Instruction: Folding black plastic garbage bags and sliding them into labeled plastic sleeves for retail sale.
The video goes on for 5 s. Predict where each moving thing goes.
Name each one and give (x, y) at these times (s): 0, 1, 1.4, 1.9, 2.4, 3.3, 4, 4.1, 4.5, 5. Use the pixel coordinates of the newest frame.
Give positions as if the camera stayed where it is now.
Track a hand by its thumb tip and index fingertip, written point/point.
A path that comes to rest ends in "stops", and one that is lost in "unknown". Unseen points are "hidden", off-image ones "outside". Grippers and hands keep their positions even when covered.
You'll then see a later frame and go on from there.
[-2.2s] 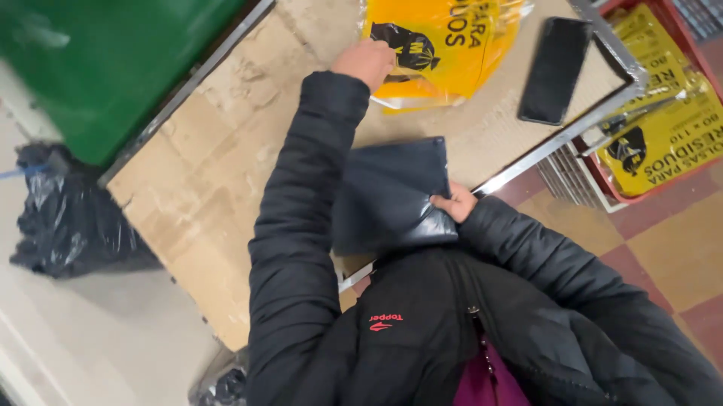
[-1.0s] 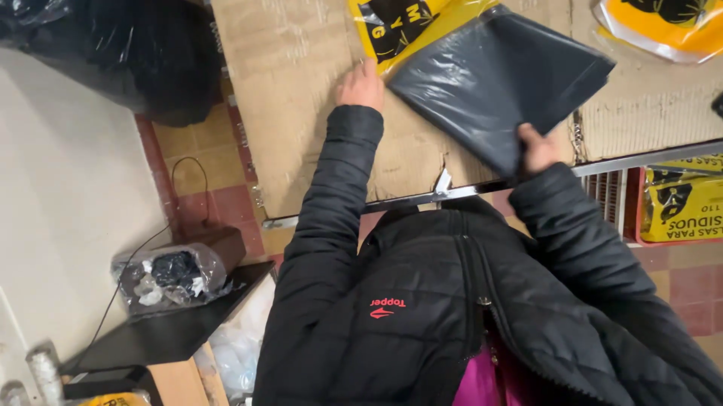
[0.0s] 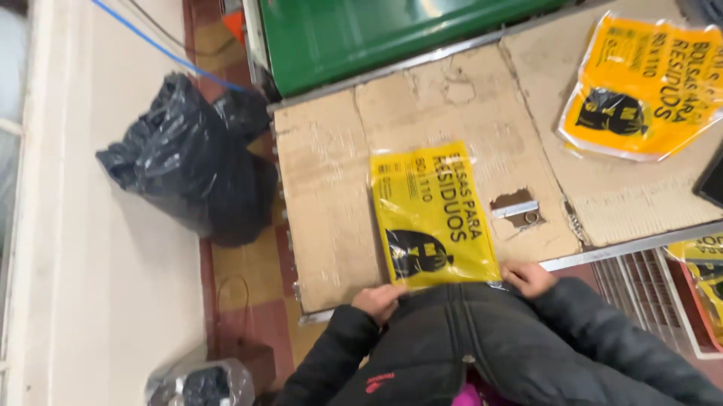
yellow printed plastic sleeve: (435, 217) outside outside outside stops
folded black garbage bags: hidden hidden hidden hidden hidden hidden (487, 123) (490, 132) (494, 252) (510, 235)
left hand: (395, 298)/(406, 283) (641, 291)/(651, 291) (579, 268)/(582, 266) (529, 244)/(521, 245) (490, 194)/(490, 197) (472, 161)/(478, 168) (459, 173)/(463, 168) (462, 183)/(463, 177) (433, 365)/(424, 331) (432, 200)/(414, 198)
right hand: (503, 268)/(504, 271) outside outside (625, 263)/(618, 255) (626, 248)/(625, 253) (658, 256)/(667, 282) (629, 239)/(614, 255) (622, 237)/(606, 243) (592, 239)/(617, 209) (624, 218)/(617, 220)

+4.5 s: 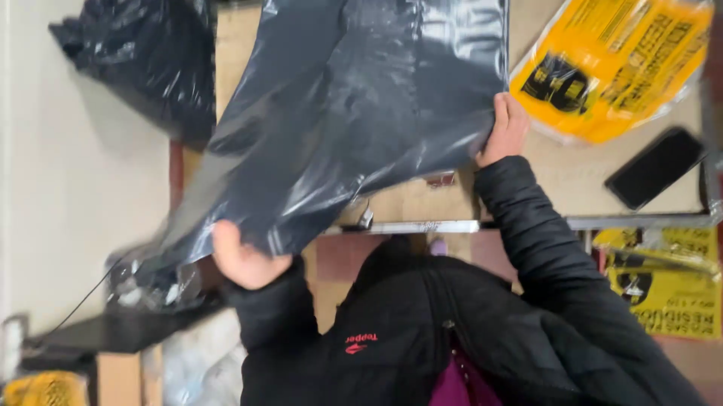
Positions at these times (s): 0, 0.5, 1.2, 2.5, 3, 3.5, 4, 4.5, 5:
folded black garbage bags: (356, 113) (400, 116) (437, 115) (449, 132) (452, 136) (455, 98) (451, 92) (449, 108) (476, 119)
left hand: (241, 204)/(247, 175) (300, 42)/(285, 41) (319, 170)/(309, 171) (313, 44)/(341, 52) (343, 50)/(339, 31) (336, 44)/(336, 36) (403, 125)/(402, 102) (363, 170)/(362, 146) (415, 119)/(415, 130)
right hand: (481, 132)/(507, 95) (525, 122)/(520, 125) (555, 179)/(564, 188) (577, 59)/(578, 52) unknown

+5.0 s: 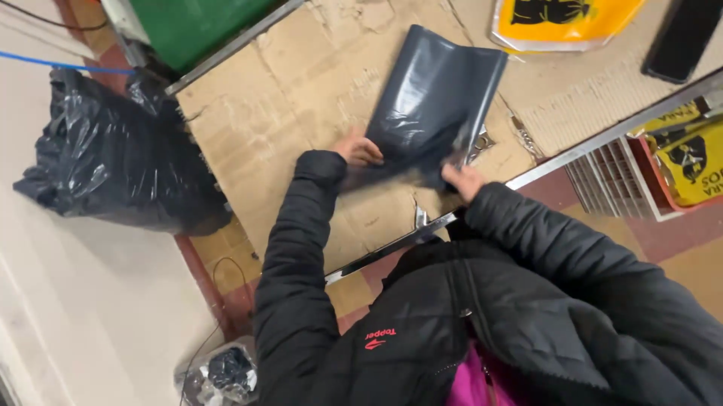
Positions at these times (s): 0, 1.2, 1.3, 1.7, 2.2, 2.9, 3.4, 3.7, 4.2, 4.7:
folded black garbage bags: (429, 113) (447, 165) (445, 171) (444, 150) (496, 136) (394, 137) (374, 172) (385, 214) (525, 248) outside
yellow printed plastic sleeve: (563, 20) (542, 12) (536, 12) (479, 15) (327, 94) (314, 84) (313, 79) (342, 134) (413, 183) (700, 293)
left hand: (370, 142)/(376, 151) (485, 63)/(499, 44) (484, 64)/(495, 50) (432, 43)/(434, 41) (324, 147)/(322, 139) (316, 155)/(312, 147) (305, 174)/(298, 153) (333, 237)/(332, 214) (462, 293)/(485, 294) (575, 230)/(601, 228)
right hand: (446, 174)/(436, 171) (484, 171)/(481, 159) (485, 178)/(482, 160) (486, 166)/(486, 163) (536, 164)/(534, 148) (424, 172)/(420, 164) (389, 95)/(393, 94) (418, 167)/(425, 166) (469, 240)/(461, 195) outside

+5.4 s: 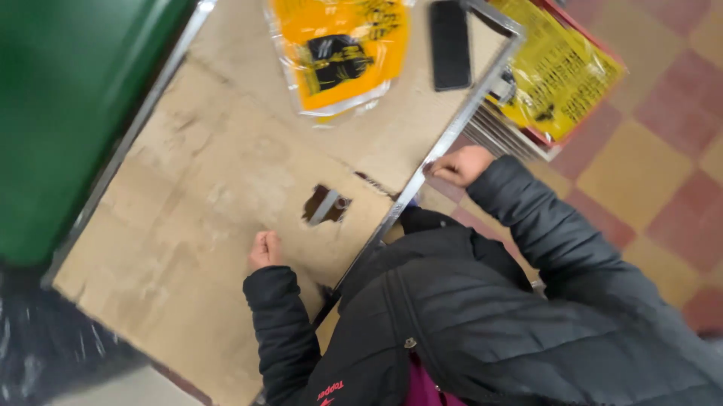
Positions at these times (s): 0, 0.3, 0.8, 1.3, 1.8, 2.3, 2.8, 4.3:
folded black garbage bags: hidden hidden hidden hidden hidden hidden (66, 51) (242, 163)
left hand: (273, 231)/(276, 234) (262, 254)/(265, 268) (239, 261)/(251, 262) (193, 182)/(197, 181) (135, 111)/(136, 113) (105, 97)/(122, 97) (76, 122)/(86, 102) (229, 293)/(229, 309)
right hand: (437, 175)/(436, 173) (339, 178)/(345, 173) (306, 101)/(319, 106) (314, 99)/(315, 105) (285, 67)/(294, 81) (280, 50)/(309, 71) (289, 59)/(312, 79) (357, 104)/(367, 104)

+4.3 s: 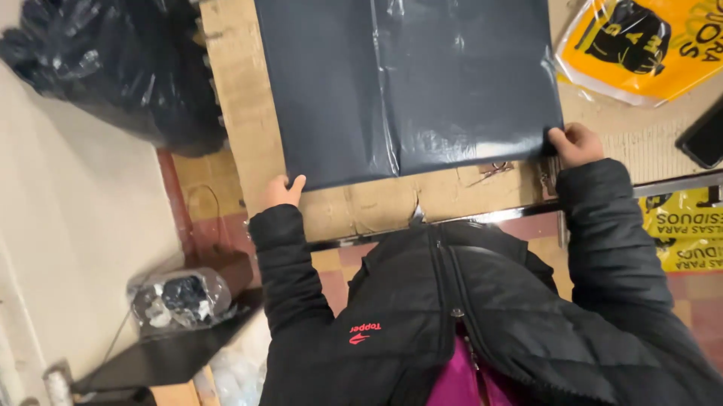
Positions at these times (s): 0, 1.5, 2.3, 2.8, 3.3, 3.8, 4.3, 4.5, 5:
folded black garbage bags: (409, 85) (385, 127) (402, 90) (415, 86) (429, 82) (472, 89) (486, 84) (481, 76) (499, 112)
yellow printed plastic sleeve: (644, 45) (644, 45) (644, 45) (644, 45) (644, 45) (644, 45) (644, 45) (644, 45) outside
left hand: (300, 179)/(285, 189) (204, 66)/(229, 64) (247, 97)/(248, 86) (337, 156)/(341, 144) (350, 172)/(351, 168) (400, 89)/(405, 106) (432, 65)/(415, 61) (459, 35)/(445, 13) (588, 36)/(609, 24)
right hand: (552, 130)/(555, 135) (520, 8)/(505, 2) (558, 22)/(545, 13) (512, 111)/(506, 101) (405, 157)/(393, 130) (492, 147)/(483, 152) (519, 129)/(513, 143) (542, 78)/(575, 50) (535, 132)/(531, 118)

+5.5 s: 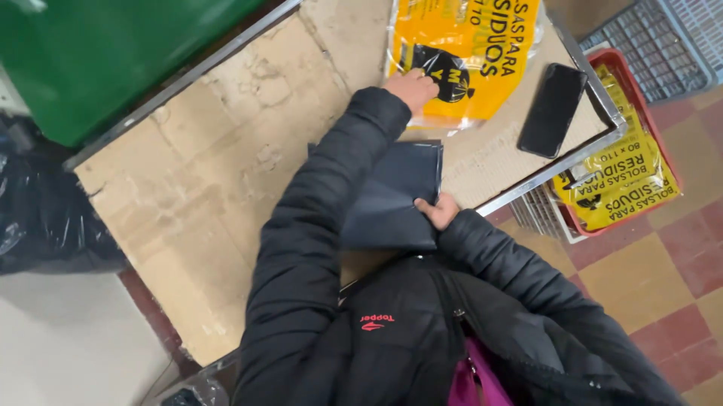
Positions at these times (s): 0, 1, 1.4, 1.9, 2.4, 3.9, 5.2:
folded black garbage bags: (386, 197) (429, 140) (383, 205) (349, 174) (316, 237) (654, 285) hidden
yellow printed plastic sleeve: (463, 59) (272, 148) (268, 148) (267, 151) (243, 174) (690, 282) (667, 212)
left hand: (423, 104)/(429, 96) (277, 200)/(280, 199) (276, 186)/(271, 181) (269, 208)/(266, 204) (247, 249)/(236, 235) (499, 286)/(507, 281) (394, 274)/(388, 276)
right hand: (416, 202)/(411, 198) (465, 173)/(465, 161) (425, 207)/(421, 190) (379, 195)/(380, 178) (325, 162)/(324, 162) (686, 293)/(697, 294) (460, 162)/(457, 156)

